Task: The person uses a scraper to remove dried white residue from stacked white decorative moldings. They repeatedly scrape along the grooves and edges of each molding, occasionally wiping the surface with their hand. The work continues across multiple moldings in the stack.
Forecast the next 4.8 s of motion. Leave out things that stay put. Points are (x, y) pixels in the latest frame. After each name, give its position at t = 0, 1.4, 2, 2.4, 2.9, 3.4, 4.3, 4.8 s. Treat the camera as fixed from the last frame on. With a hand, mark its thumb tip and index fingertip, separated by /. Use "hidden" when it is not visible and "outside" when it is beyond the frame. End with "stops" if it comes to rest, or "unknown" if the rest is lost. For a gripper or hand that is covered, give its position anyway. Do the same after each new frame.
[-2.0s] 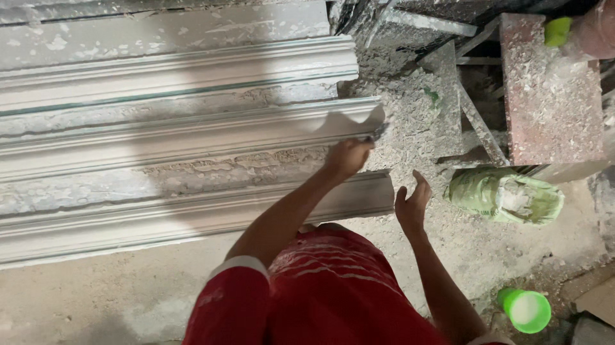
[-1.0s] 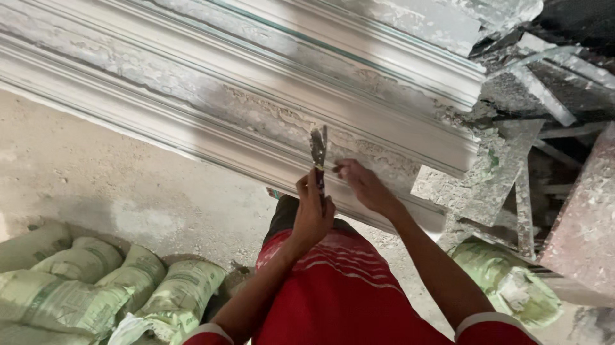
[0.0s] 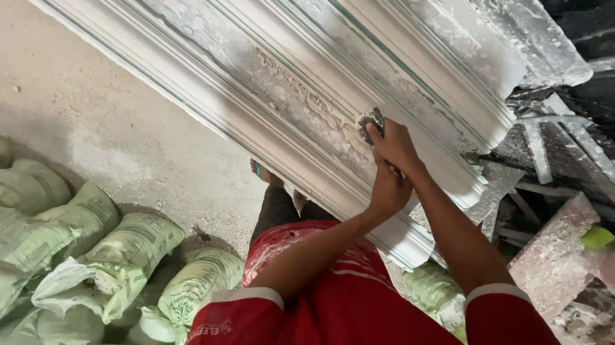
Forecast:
metal scraper with purple handle: (381, 144) (267, 44) outside outside outside outside outside outside
left hand: (416, 171)/(379, 145) (290, 61)/(268, 46) outside outside outside outside outside outside
right hand: (370, 124)/(380, 138) (251, 27)/(268, 38) outside outside outside outside outside outside

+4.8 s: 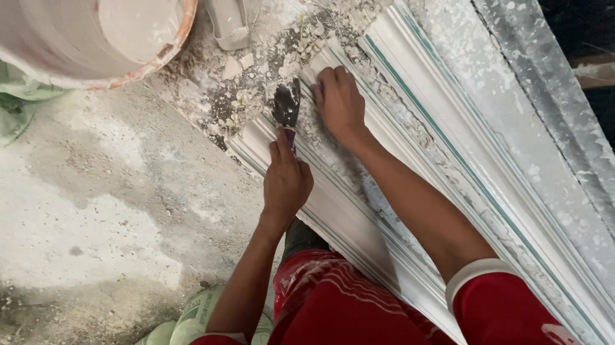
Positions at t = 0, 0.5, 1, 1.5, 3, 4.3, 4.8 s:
metal scraper with purple handle: (287, 117) (313, 115) (317, 107) (330, 183) (300, 131) (343, 169) (352, 183)
long white molding with green stripes: (394, 264) (394, 264) (394, 264) (394, 264) (394, 264) (417, 291) (427, 298)
left hand: (297, 164)/(279, 126) (319, 157)/(309, 124) (330, 146)/(313, 115) (342, 208)/(339, 189) (279, 135)/(282, 135) (337, 152)/(350, 164) (348, 170)/(357, 180)
right hand: (314, 89)/(322, 84) (335, 78)/(328, 87) (327, 74)/(329, 79) (343, 207)/(337, 182) (319, 151)/(311, 138) (423, 302)/(446, 329) (417, 299)/(442, 324)

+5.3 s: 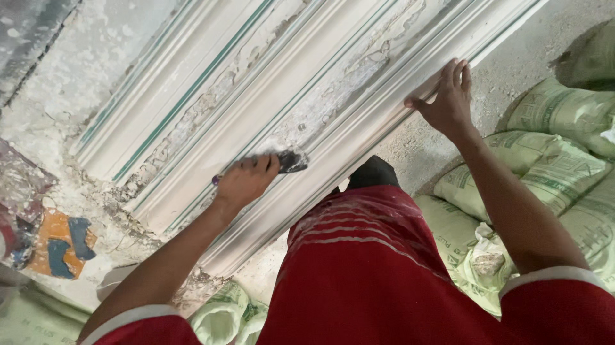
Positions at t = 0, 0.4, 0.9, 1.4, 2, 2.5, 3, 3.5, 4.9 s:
metal scraper with purple handle: (277, 163) (385, 58) outside (452, 4) outside outside outside outside outside
long white molding with green stripes: (404, 91) (408, 90) (429, 64) (450, 48) (382, 79) (382, 79) outside outside outside
left hand: (265, 167)/(271, 154) (375, 60)/(379, 57) outside (443, 3)/(441, 4) outside outside outside outside outside
right hand: (402, 102)/(454, 60) (401, 105)/(453, 61) (426, 113)/(446, 69) outside outside outside outside outside outside

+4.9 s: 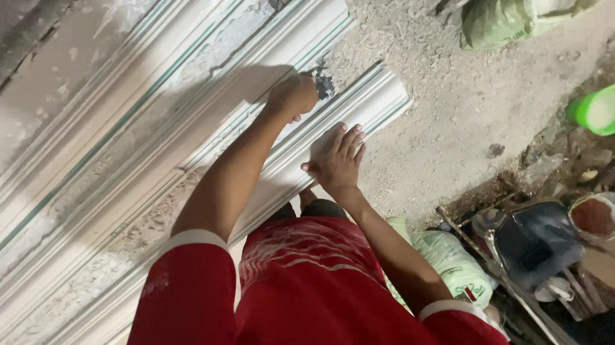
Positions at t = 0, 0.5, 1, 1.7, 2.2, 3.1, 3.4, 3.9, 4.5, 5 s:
metal scraper with purple handle: (319, 86) (245, 229) outside outside outside outside outside outside outside outside
long white molding with green stripes: (250, 206) (183, 258) (199, 191) (116, 262) (108, 276) (117, 266) stops
left hand: (312, 94)/(308, 99) (249, 255)/(243, 240) outside outside outside outside outside outside outside outside
right hand: (298, 170)/(343, 128) (304, 167)/(343, 127) (188, 254)/(173, 245) outside outside outside outside outside outside outside

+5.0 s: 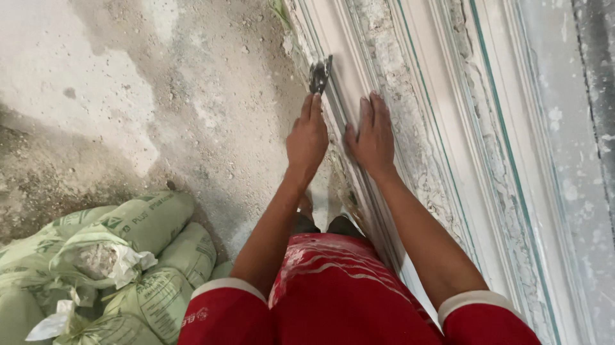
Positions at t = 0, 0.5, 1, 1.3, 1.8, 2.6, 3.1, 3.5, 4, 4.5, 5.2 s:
metal scraper with purple handle: (319, 84) (301, 31) (295, 6) outside outside (272, 191) (300, 319) outside outside outside outside
left hand: (320, 118)/(317, 94) (302, 65)/(300, 45) (292, 32)/(290, 16) (274, 1)/outside outside (276, 206)/(269, 189) (303, 337)/(297, 321) outside outside outside outside
right hand: (349, 124)/(363, 97) (354, 123)/(366, 96) (354, 119)/(366, 95) (352, 123)/(365, 99) (352, 121)/(366, 94) (352, 127)/(366, 101) (423, 286)/(419, 277) outside outside outside outside

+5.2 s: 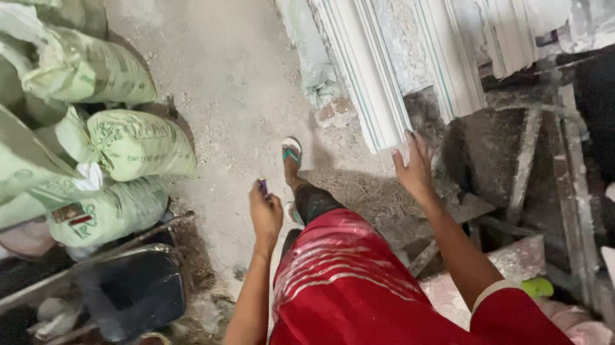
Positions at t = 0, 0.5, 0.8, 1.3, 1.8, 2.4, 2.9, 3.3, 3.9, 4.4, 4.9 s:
metal scraper with purple handle: (263, 188) (366, 168) (368, 175) (367, 175) (369, 171) (370, 177) (369, 165) (368, 167) (357, 140) (354, 187) (354, 180)
long white molding with green stripes: (363, 67) (364, 81) (359, 71) (357, 66) (360, 70) (364, 83) (364, 83) (363, 84) (359, 78) (361, 84) (359, 89)
left hand: (268, 196)/(258, 180) (365, 204)/(365, 180) (370, 209)/(370, 184) (366, 210)/(370, 187) (373, 204)/(374, 181) (370, 211)/(372, 188) (367, 199)/(369, 176) (366, 199)/(367, 178) (356, 171)/(357, 150) (356, 204)/(349, 194) (354, 195)/(350, 187)
right hand: (395, 151)/(405, 131) (390, 135)/(398, 127) (388, 118)/(397, 106) (403, 99)/(403, 102) (404, 101)/(403, 104) (406, 98)/(405, 101) (409, 100)/(405, 102) (407, 102)/(405, 103) (404, 102)/(405, 103) (406, 104)/(406, 104) (406, 107)/(407, 105)

